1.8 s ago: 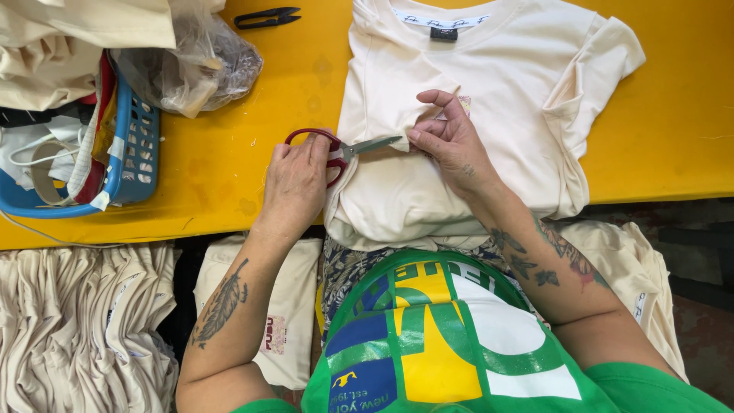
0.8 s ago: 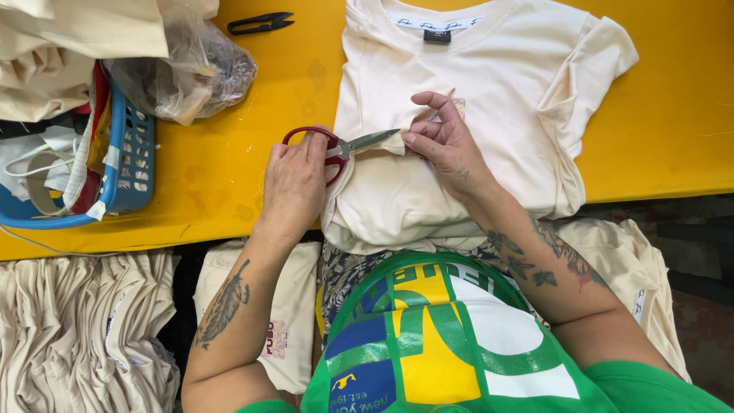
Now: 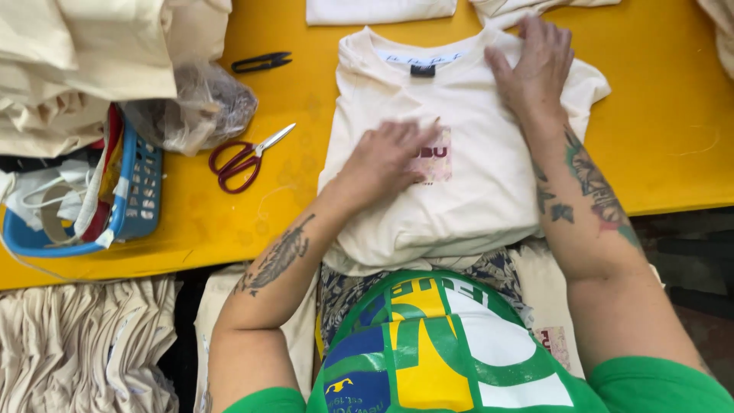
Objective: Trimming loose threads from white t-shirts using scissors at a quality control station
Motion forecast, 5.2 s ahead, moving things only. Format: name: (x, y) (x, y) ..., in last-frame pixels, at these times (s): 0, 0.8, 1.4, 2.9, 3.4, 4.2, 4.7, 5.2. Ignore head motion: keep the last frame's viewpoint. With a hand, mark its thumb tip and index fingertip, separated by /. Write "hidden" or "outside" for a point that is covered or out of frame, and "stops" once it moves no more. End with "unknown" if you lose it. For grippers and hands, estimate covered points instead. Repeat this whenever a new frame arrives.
cream FUBU t-shirt: (450, 155) (420, 164) (424, 179) (406, 159) (412, 145) (411, 148) (427, 151) (432, 149)
black thread snips: (262, 62) (262, 62) (262, 62) (262, 62) (262, 62) (262, 62) (283, 66) (285, 50)
left hand: (418, 162)/(421, 125) (348, 47)/(345, 48) (358, 171)/(364, 157) (348, 117)/(334, 93) (354, 70)/(360, 55) (369, 77)/(370, 64) (275, 65)/(273, 62) (294, 65)/(290, 44)
right hand: (492, 45)/(517, 24) (498, 54)/(496, 43) (515, 154)/(494, 145) (376, 93)/(384, 77) unknown

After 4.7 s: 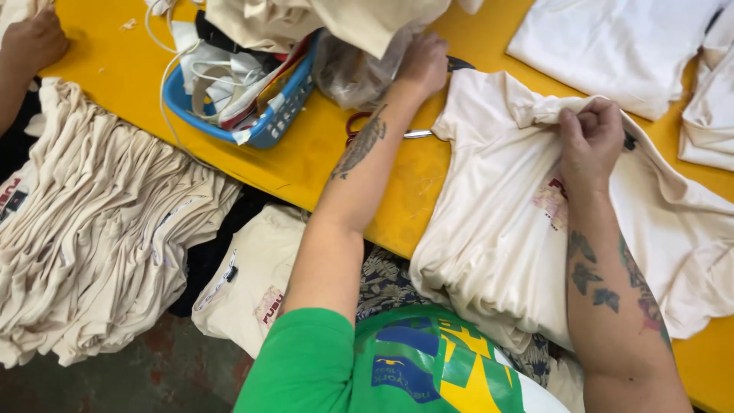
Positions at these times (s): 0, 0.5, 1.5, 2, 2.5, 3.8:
black thread snips: (456, 63) (480, 52) (528, 118) (528, 116) stops
left hand: (447, 58)/(446, 54) (471, 68)/(480, 49) (521, 130)/(536, 104) (521, 125)/(536, 106) stops
right hand: (566, 110)/(584, 113) (563, 108)/(580, 103) (534, 125)/(549, 120) stops

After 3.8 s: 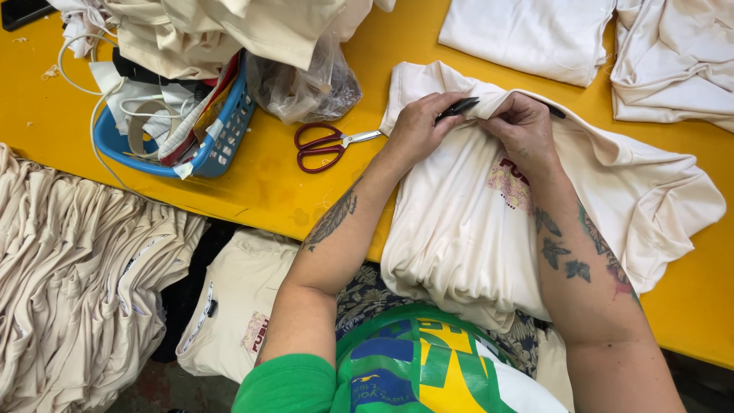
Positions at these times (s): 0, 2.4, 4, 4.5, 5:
cream FUBU t-shirt: (512, 195) (606, 169) (488, 119) (521, 121) (550, 138)
black thread snips: (461, 107) hidden (383, 92) stops
left hand: (464, 116)/(469, 94) (418, 44)/(408, 32) (400, 166)/(407, 151) (384, 111)/(383, 90) (349, 68)/(346, 50)
right hand: (475, 120)/(485, 111) outside (508, 185)/(499, 168) unknown

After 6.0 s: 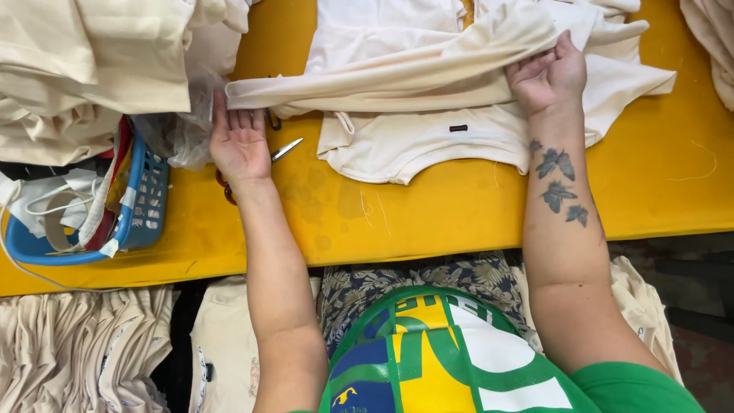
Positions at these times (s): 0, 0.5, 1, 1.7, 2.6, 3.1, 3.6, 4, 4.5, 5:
cream FUBU t-shirt: (459, 92) (454, 85) (459, 84) (452, 86) (454, 83) (453, 85) (450, 86) (451, 85) (452, 99) (443, 101)
left hand: (221, 114)/(217, 94) (203, 121)/(206, 93) (189, 128)/(200, 100) (188, 134)/(200, 103) (190, 131)/(201, 102) (190, 131)/(203, 101) (191, 131)/(203, 101) (193, 127)/(205, 99) (227, 124)/(253, 114) (299, 164)/(290, 156)
right hand: (564, 25)/(539, 12) (550, 25)/(548, 20) (573, 8)/outside (566, 16)/(556, 1) (583, 13)/outside (588, 11)/outside (590, 12)/outside (588, 12)/(566, 1) (607, 78)/(594, 62) (584, 189)/(581, 165)

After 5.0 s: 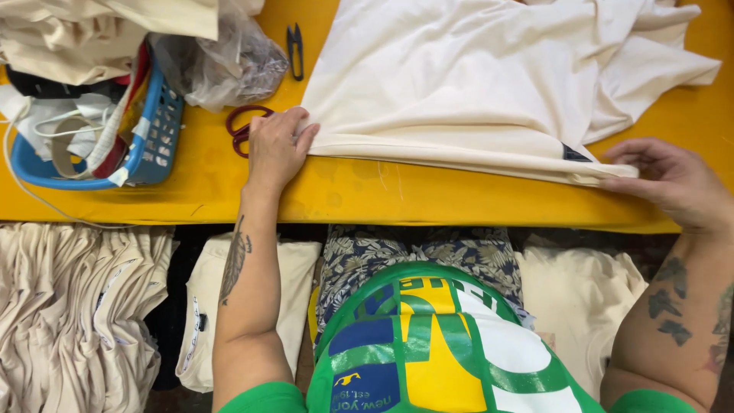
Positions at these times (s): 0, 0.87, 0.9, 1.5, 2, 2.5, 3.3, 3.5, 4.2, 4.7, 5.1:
cream FUBU t-shirt: (470, 80) (473, 80) (472, 79) (432, 63) (461, 89) (461, 89) (461, 89) (461, 89) (463, 97) (491, 53) (488, 75)
left hand: (315, 126)/(307, 117) (383, 164)/(395, 149) (385, 165)/(396, 149) (393, 182)/(393, 168) (365, 193)/(374, 192) (325, 255)/(330, 243) (392, 200)/(397, 188) (360, 184)/(366, 169) (269, 139)/(264, 133) outside (291, 135)/(293, 127)
right hand: (605, 185)/(606, 160) (573, 192)/(592, 173) (567, 190)/(583, 173) unknown

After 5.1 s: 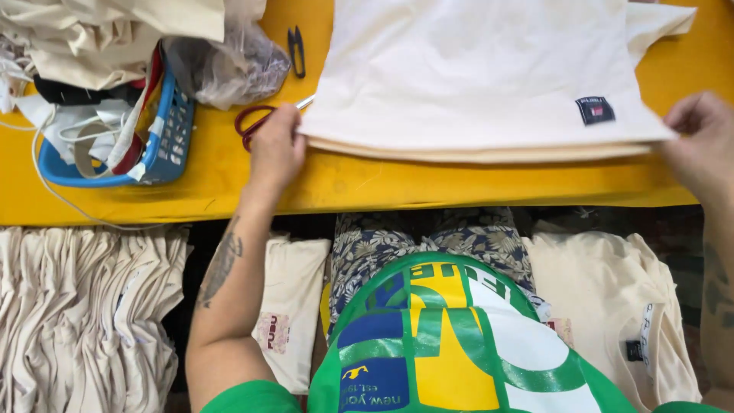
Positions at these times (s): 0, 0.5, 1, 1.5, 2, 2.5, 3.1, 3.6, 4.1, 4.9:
cream FUBU t-shirt: (482, 69) (479, 96) (476, 96) (476, 104) (471, 97) (465, 104) (464, 119) (497, 108) (455, 104) (461, 136)
left hand: (294, 133)/(296, 124) (302, 160)/(315, 153) (369, 184)/(361, 184) (318, 254)/(325, 239) (317, 155)/(317, 151) (312, 157)/(312, 153) (320, 115)/(311, 98) (281, 14)/outside (270, 135)/(281, 124) (534, 102)/(534, 67)
right hand: (643, 125)/(667, 123) (628, 176)/(642, 172) (613, 139)/(631, 154) (613, 139)/(627, 148) (612, 158)/(625, 164) (609, 174)/(625, 172) (609, 117)/(628, 117) (691, 63)/(684, 47) (647, 183)/(642, 168) (655, 97)/(673, 115)

